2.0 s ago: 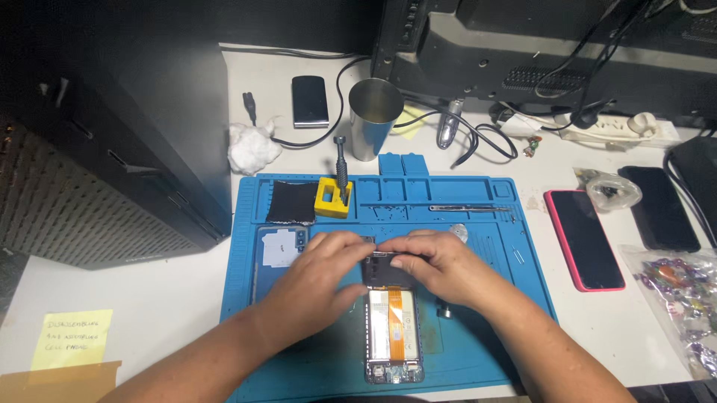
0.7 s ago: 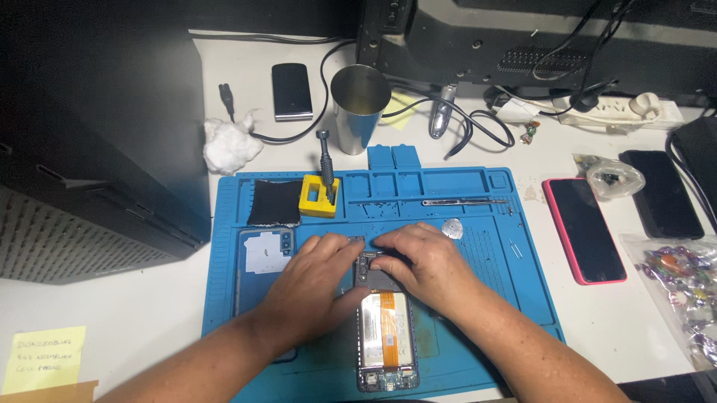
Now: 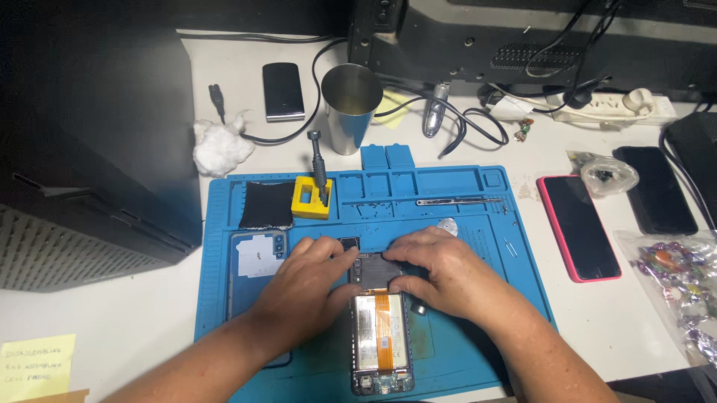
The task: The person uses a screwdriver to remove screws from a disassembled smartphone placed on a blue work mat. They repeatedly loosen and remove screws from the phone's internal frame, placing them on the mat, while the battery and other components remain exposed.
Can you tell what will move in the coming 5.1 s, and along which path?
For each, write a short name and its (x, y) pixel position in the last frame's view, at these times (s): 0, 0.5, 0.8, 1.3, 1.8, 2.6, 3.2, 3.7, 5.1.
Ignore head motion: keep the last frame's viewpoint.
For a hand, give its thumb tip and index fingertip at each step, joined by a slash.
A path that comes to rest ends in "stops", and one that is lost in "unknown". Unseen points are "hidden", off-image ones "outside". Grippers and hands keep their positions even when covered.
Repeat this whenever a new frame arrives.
silver precision screwdriver: (419, 306) (419, 306) (419, 306) (419, 306) (419, 306) (419, 306) (450, 267) (517, 219) (485, 224)
left hand: (358, 284)/(360, 250) (355, 282)/(358, 249) (358, 285)/(360, 261) (358, 281)/(362, 254) (358, 289)/(358, 253) (368, 296)/(372, 264) (374, 286)/(366, 283) (372, 283)/(372, 280) (371, 286)/(372, 279)
right hand: (390, 286)/(384, 257) (394, 286)/(383, 257) (395, 287)/(385, 258) (396, 282)/(393, 254) (388, 287)/(391, 257) (425, 271)/(416, 251) (447, 275)/(441, 262) (487, 234)/(500, 219) (466, 238)/(478, 222)

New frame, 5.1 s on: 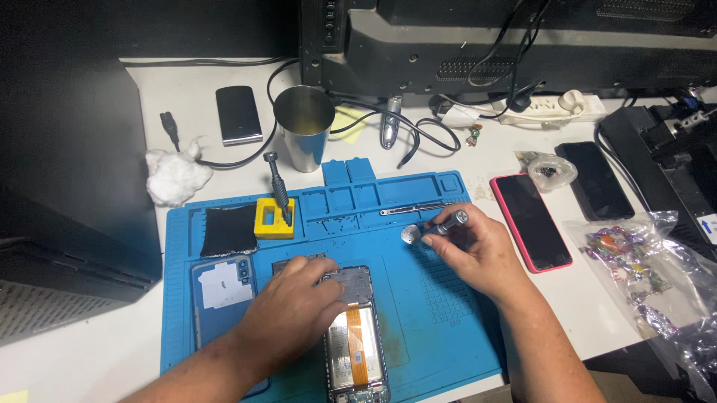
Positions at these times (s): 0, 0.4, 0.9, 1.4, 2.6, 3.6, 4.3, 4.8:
silver precision screwdriver: (440, 228) (445, 230) (406, 256) (406, 256) (412, 258) (412, 263) (415, 261) (413, 267)
left hand: (342, 299)/(343, 292) (344, 300)/(343, 295) (343, 298)/(343, 294) (344, 301)/(347, 292) (361, 280)/(369, 270) (363, 276)/(363, 277) stops
right hand: (427, 242)/(437, 226) (430, 244)/(440, 227) (396, 269)/(412, 252) (397, 269)/(413, 253) (400, 270)/(417, 249) (396, 275)/(415, 256) (396, 274)/(416, 255) (391, 282)/(414, 263)

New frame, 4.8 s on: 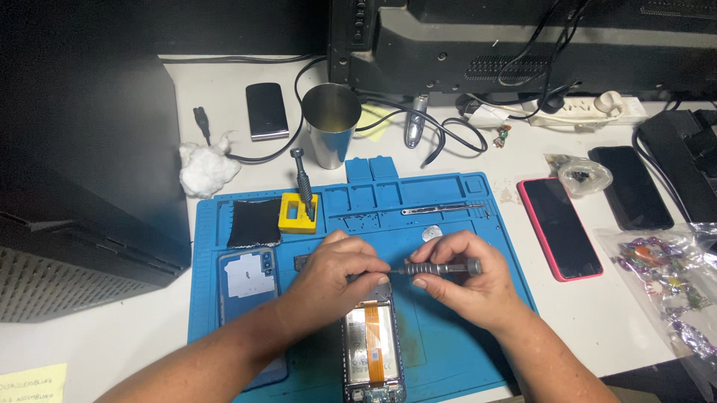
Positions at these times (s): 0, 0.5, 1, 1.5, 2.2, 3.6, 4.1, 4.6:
silver precision screwdriver: (437, 269) (440, 251) (428, 245) (422, 247) (414, 244) (406, 243) (403, 244) (408, 247)
left hand: (385, 273)/(387, 272) (378, 282)/(382, 272) (377, 291)/(376, 284) (375, 288)/(376, 285) (391, 255)/(393, 249) (412, 264)/(405, 252) (406, 259)/(404, 252) (406, 259)/(413, 250)
right hand: (412, 282)/(436, 264) (420, 268)/(433, 250) (405, 262)/(417, 242) (400, 264)/(413, 242) (392, 261)/(410, 245) (385, 270)/(402, 256) (385, 266)/(398, 255) (390, 269)/(391, 231)

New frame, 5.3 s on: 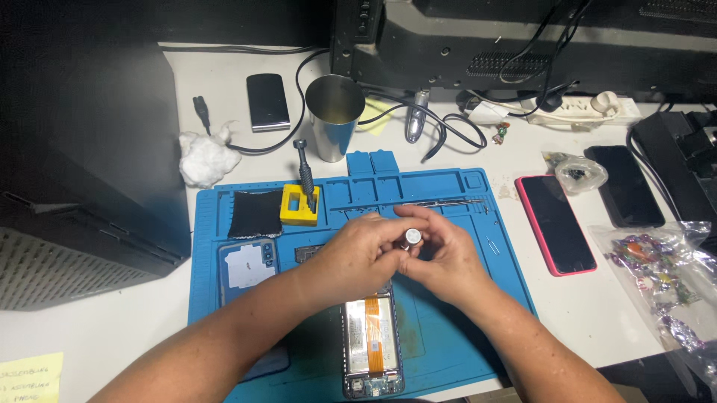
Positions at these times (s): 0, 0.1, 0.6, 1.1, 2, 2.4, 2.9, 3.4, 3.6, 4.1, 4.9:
silver precision screwdriver: (409, 240) (414, 237) (422, 247) (498, 228) (482, 241) (481, 241) (482, 241) (440, 243) (420, 240) (408, 242) (407, 241)
left hand: (405, 256)/(423, 225) (402, 252)/(424, 216) (372, 281)/(374, 275) (371, 284)/(388, 260) (363, 337)/(379, 286) (362, 341)/(379, 287) (365, 340)/(379, 288) (363, 318)/(365, 293) (360, 317)/(353, 303) (356, 334)/(357, 277) (356, 324)/(357, 275)
right hand: (392, 260)/(401, 209) (390, 257)/(402, 214) (378, 265)/(404, 248) (459, 227)/(463, 224) (454, 246)/(454, 243) (453, 247)/(453, 243) (454, 247)/(453, 243) (423, 250)/(414, 245) (405, 245)/(397, 241) (388, 251)/(382, 245) (389, 249)/(385, 245)

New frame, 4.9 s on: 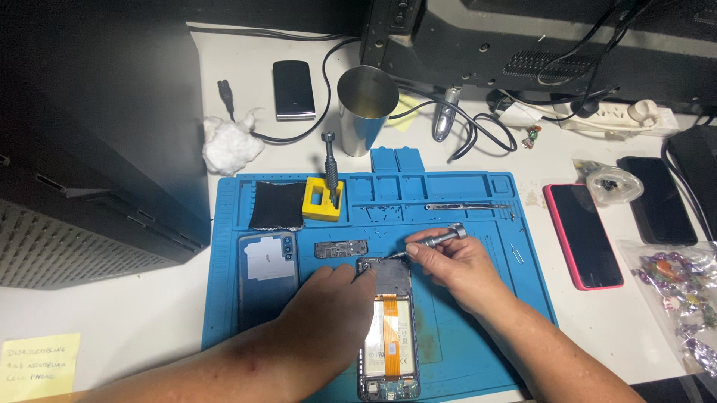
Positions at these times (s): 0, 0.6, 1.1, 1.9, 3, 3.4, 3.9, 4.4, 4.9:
silver precision screwdriver: (430, 242) (429, 241) (428, 242) (430, 247) (430, 252) (428, 254) (414, 249) (410, 243) (395, 232)
left hand: (374, 323)/(377, 273) (377, 321)/(373, 289) (371, 293)/(381, 268) (368, 291)/(378, 273) (358, 279)/(374, 273) (361, 280)/(373, 274) (357, 261)/(370, 267) (406, 254)/(406, 246) (402, 250)/(397, 239)
right hand: (411, 249)/(406, 244) (410, 249)/(405, 244) (409, 248)/(405, 244) (407, 256)/(404, 247) (404, 259)/(404, 248) (403, 261)/(403, 250) (391, 258)/(393, 247) (391, 259)/(401, 253) (378, 257)/(393, 244)

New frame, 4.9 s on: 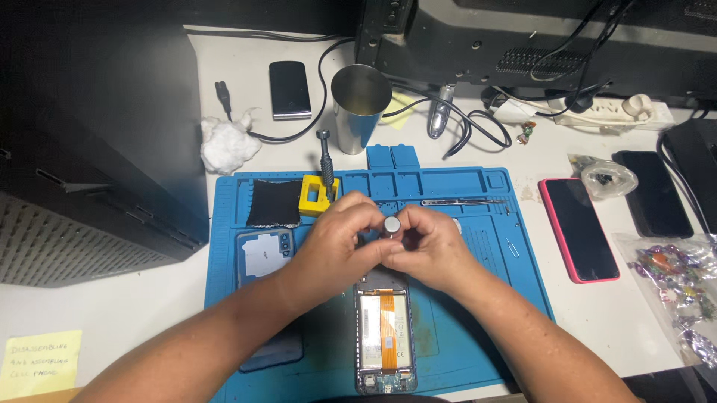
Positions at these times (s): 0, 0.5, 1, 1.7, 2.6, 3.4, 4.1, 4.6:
silver precision screwdriver: (391, 227) (395, 230) (395, 231) (527, 233) (515, 240) (517, 244) (410, 245) (407, 247)
left hand: (398, 245)/(392, 234) (398, 246)/(393, 238) (397, 247)/(393, 240) (376, 294)/(379, 258) (376, 299)/(374, 270) (363, 289)/(368, 273) (347, 299)/(359, 272) (349, 296)/(359, 270)
right hand: (375, 253)/(390, 240) (376, 254)/(391, 242) (376, 255)/(393, 247) (502, 230)/(499, 232) (490, 238)/(490, 237) (489, 242)/(489, 238) (386, 254)/(387, 245) (385, 255)/(385, 246)

